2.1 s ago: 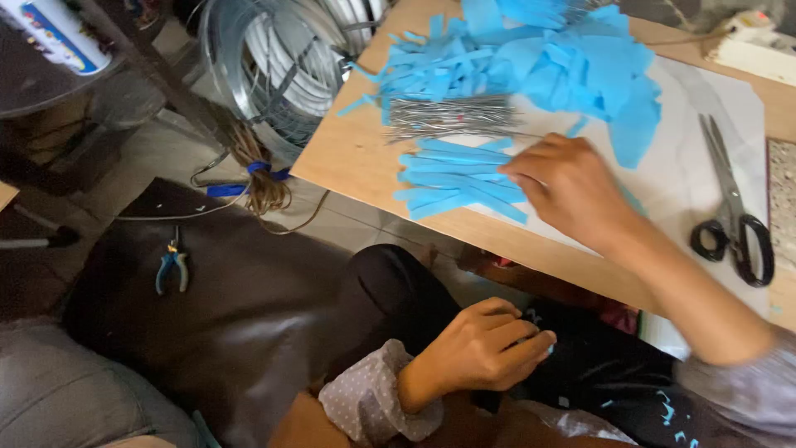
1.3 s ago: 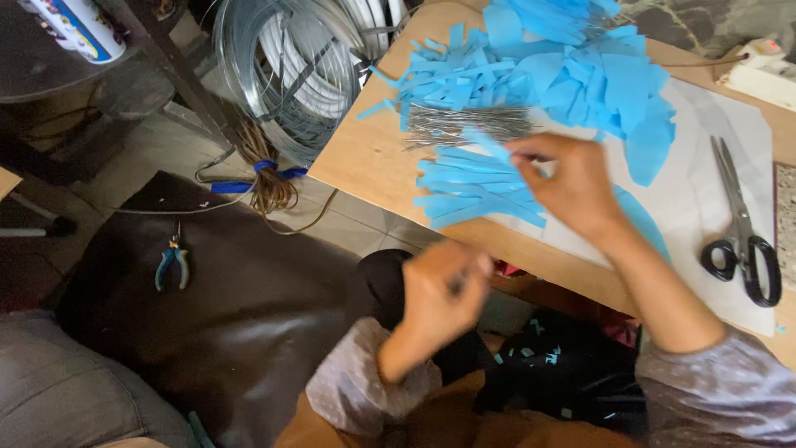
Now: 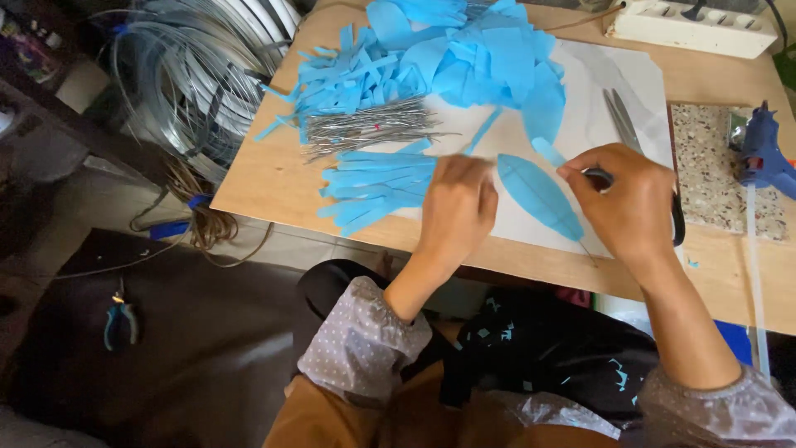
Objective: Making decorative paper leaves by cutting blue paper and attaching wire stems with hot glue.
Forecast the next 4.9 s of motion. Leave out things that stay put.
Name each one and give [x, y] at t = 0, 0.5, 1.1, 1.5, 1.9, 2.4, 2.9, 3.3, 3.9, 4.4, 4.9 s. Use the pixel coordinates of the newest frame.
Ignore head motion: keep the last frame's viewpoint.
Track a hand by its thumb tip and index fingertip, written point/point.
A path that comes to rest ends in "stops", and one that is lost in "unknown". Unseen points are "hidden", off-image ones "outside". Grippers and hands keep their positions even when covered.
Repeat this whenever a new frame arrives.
narrow blue paper strip: [550, 153] [518, 167] [515, 169] [516, 172] [520, 175] [527, 179] [526, 180] [525, 181] [531, 186] [533, 194] [534, 187]
left hand: [486, 187]/[495, 165] [492, 199]/[498, 173] [498, 198]/[497, 181] [497, 202]/[502, 176] [498, 202]/[498, 183] [498, 194]/[513, 176] [496, 198]/[513, 178] [476, 160]/[497, 136] [504, 199]/[523, 183] [502, 199]/[522, 190] [498, 182]/[531, 174]
right hand: [574, 175]/[571, 169] [539, 179]/[538, 173] [532, 183]/[534, 177] [533, 185]/[530, 179] [545, 185]/[534, 175] [551, 184]/[537, 190] [557, 187]/[536, 197] [550, 194]/[536, 194] [550, 197]/[545, 191] [548, 208]/[537, 209] [550, 208]/[545, 205]

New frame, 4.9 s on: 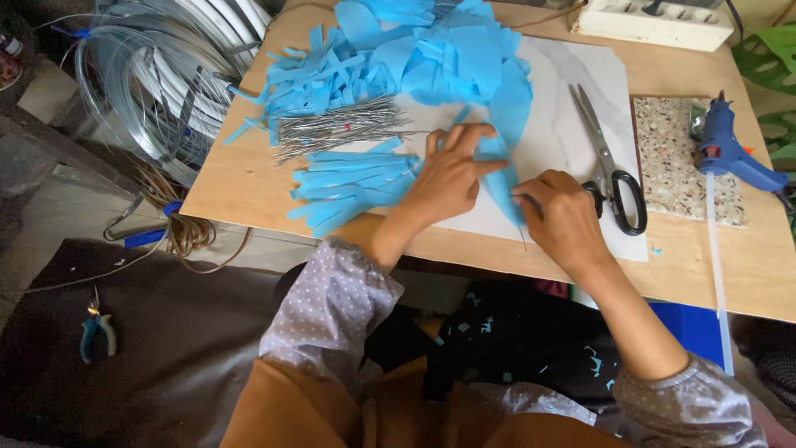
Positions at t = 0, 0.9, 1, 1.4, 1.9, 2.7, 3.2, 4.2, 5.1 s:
narrow blue paper strip: [505, 180] [492, 178] [493, 179] [498, 190] [504, 204] [505, 175] [511, 172] [499, 161] [501, 165]
blue paper leaf with wire stem: [501, 182] [495, 187] [495, 187] [499, 187] [499, 185] [505, 193] [504, 200] [495, 199] [496, 199]
blue hot glue gun: [724, 144] [724, 144] [724, 144] [724, 144] [724, 144] [733, 138] outside [572, 188] [578, 194]
left hand: [471, 176]/[502, 168] [463, 162]/[479, 165] [465, 163]/[480, 166] [479, 184]/[495, 183] [496, 198]/[492, 198] [497, 185]/[496, 185] [496, 184]/[499, 180] [489, 174]/[484, 174] [489, 177]/[486, 175]
right hand: [520, 200]/[516, 198] [519, 213]/[497, 195] [519, 213]/[496, 194] [517, 209]/[498, 194] [520, 205]/[521, 196] [727, 170]/[763, 144] outside/[774, 215] [560, 207]/[590, 231] [571, 214]/[592, 215]

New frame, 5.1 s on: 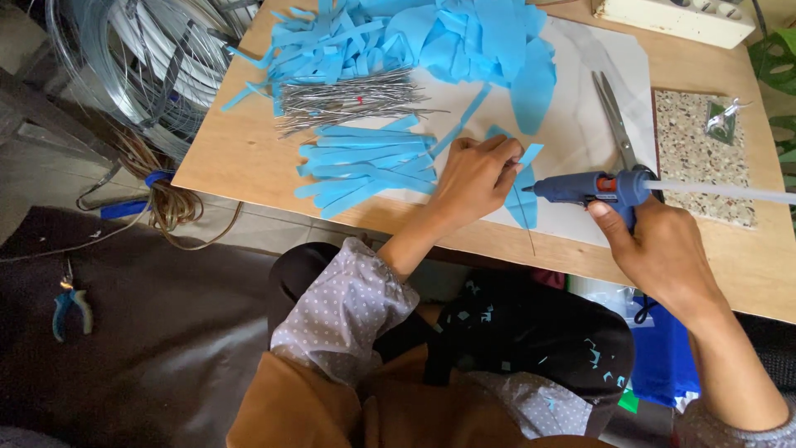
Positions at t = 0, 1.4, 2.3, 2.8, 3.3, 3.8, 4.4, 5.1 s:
blue hot glue gun: [603, 189] [597, 206] [601, 217] [601, 221] [607, 228] stops
right hand: [598, 209]/[617, 211] [596, 226]/[627, 241] [602, 236]/[640, 264] [603, 239]/[635, 256] [606, 248]/[647, 280] [605, 250]/[648, 284] [611, 252]/[627, 246] [606, 249]/[629, 251]

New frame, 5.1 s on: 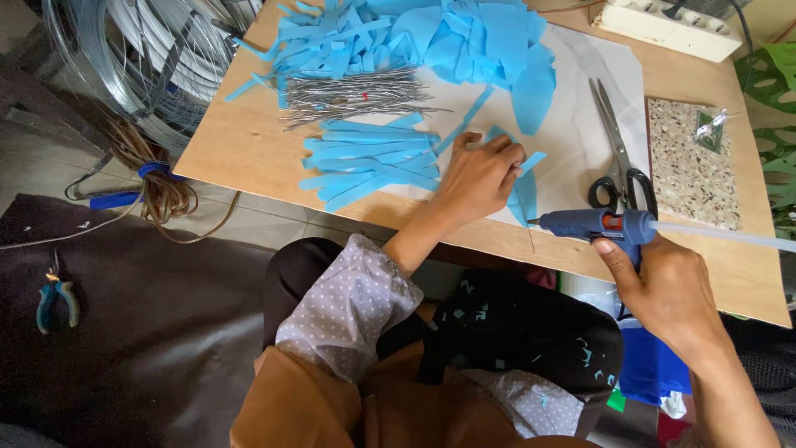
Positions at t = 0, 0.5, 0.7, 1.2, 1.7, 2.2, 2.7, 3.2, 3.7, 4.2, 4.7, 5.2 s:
narrow blue paper strip: [532, 162] [532, 161] [532, 162] [530, 159] [529, 158] [528, 158] [535, 164] [516, 187] [513, 193] [517, 206] [518, 202] [518, 196]
blue paper leaf with wire stem: [522, 188] [522, 189] [522, 188] [521, 188] [521, 186] [523, 179] [526, 181] [514, 171] stops
blue hot glue gun: [608, 227] [607, 230] [608, 232] [613, 241] [643, 263] [731, 140] [734, 140] [732, 152] stops
left hand: [513, 167]/[512, 165] [512, 166]/[512, 166] [512, 166]/[512, 165] [512, 166]/[510, 166] [512, 166]/[512, 163] [515, 165]/[515, 162] [519, 167]/[520, 164] [499, 181]/[512, 176] [490, 183]/[506, 182] [498, 197]/[514, 190] [503, 197]/[515, 199] [500, 205]/[515, 203]
right hand: [604, 246]/[626, 249] [605, 251]/[628, 258] [605, 253]/[625, 256] [616, 268]/[625, 266] [656, 280]/[676, 252] [746, 178]/[761, 137] [723, 171]/[733, 139] [532, 195]/[530, 191] [531, 206]/[524, 206] [535, 213]/[522, 208] [538, 221]/[530, 216] [561, 229]/[534, 222]

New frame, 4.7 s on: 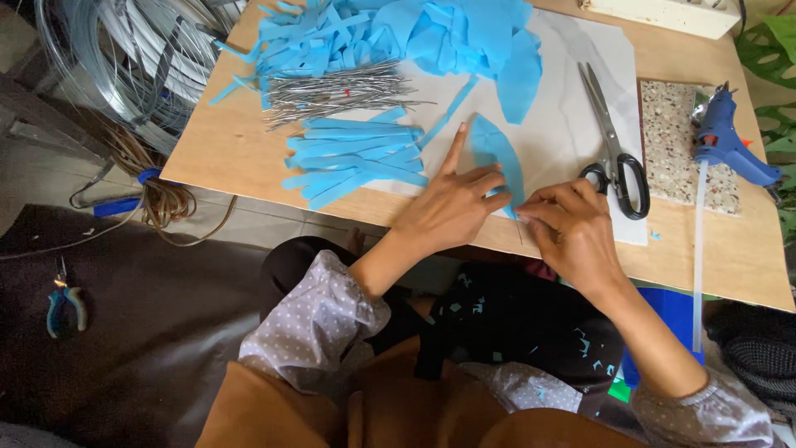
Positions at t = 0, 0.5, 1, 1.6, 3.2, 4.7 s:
blue paper leaf with wire stem: [496, 162] [496, 164] [497, 166] [499, 170] [502, 207] hidden
left hand: [491, 195]/[503, 196] [488, 203]/[504, 200] [482, 211]/[499, 205] [466, 249]/[493, 231] [366, 200]/[376, 199] [237, 227]/[244, 224]
right hand: [528, 217]/[519, 213] [550, 225]/[522, 218] [534, 233]/[509, 225] [521, 222]/[521, 220] [622, 225]/[626, 241] [547, 83]/[545, 73]

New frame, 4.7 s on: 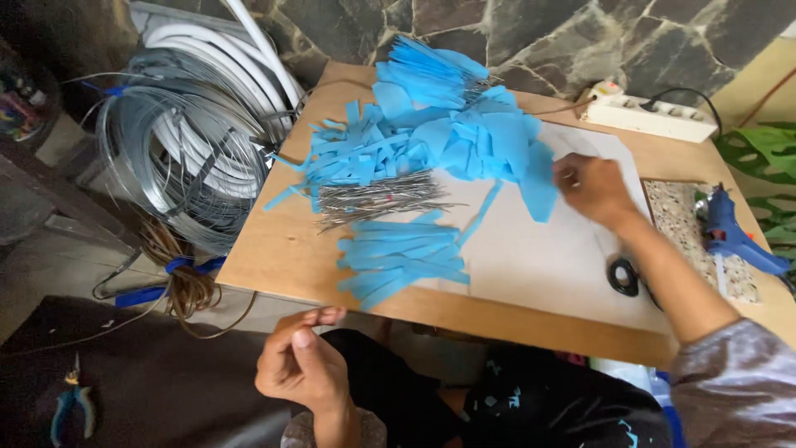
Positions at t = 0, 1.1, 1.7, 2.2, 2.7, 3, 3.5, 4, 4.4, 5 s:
plain blue paper leaf: [539, 185] [595, 207] [592, 309] [728, 367] outside [589, 260] [548, 264] [541, 259] [562, 266] [570, 280]
left hand: [301, 329]/[305, 325] [431, 348]/[436, 347] [547, 312]/[579, 273] [549, 281]/[549, 277] outside outside [540, 314]/[545, 281] [542, 300]/[542, 269] [546, 303]/[539, 268] [600, 423]/[598, 401]
right hand: [561, 183]/[558, 173] [637, 237]/[632, 225] [615, 341]/[606, 319] outside/[785, 407] outside/[793, 363] [618, 266]/[628, 243] [580, 262]/[572, 244] [557, 275]/[555, 274] [680, 347]/[678, 350] [582, 400]/[582, 375]

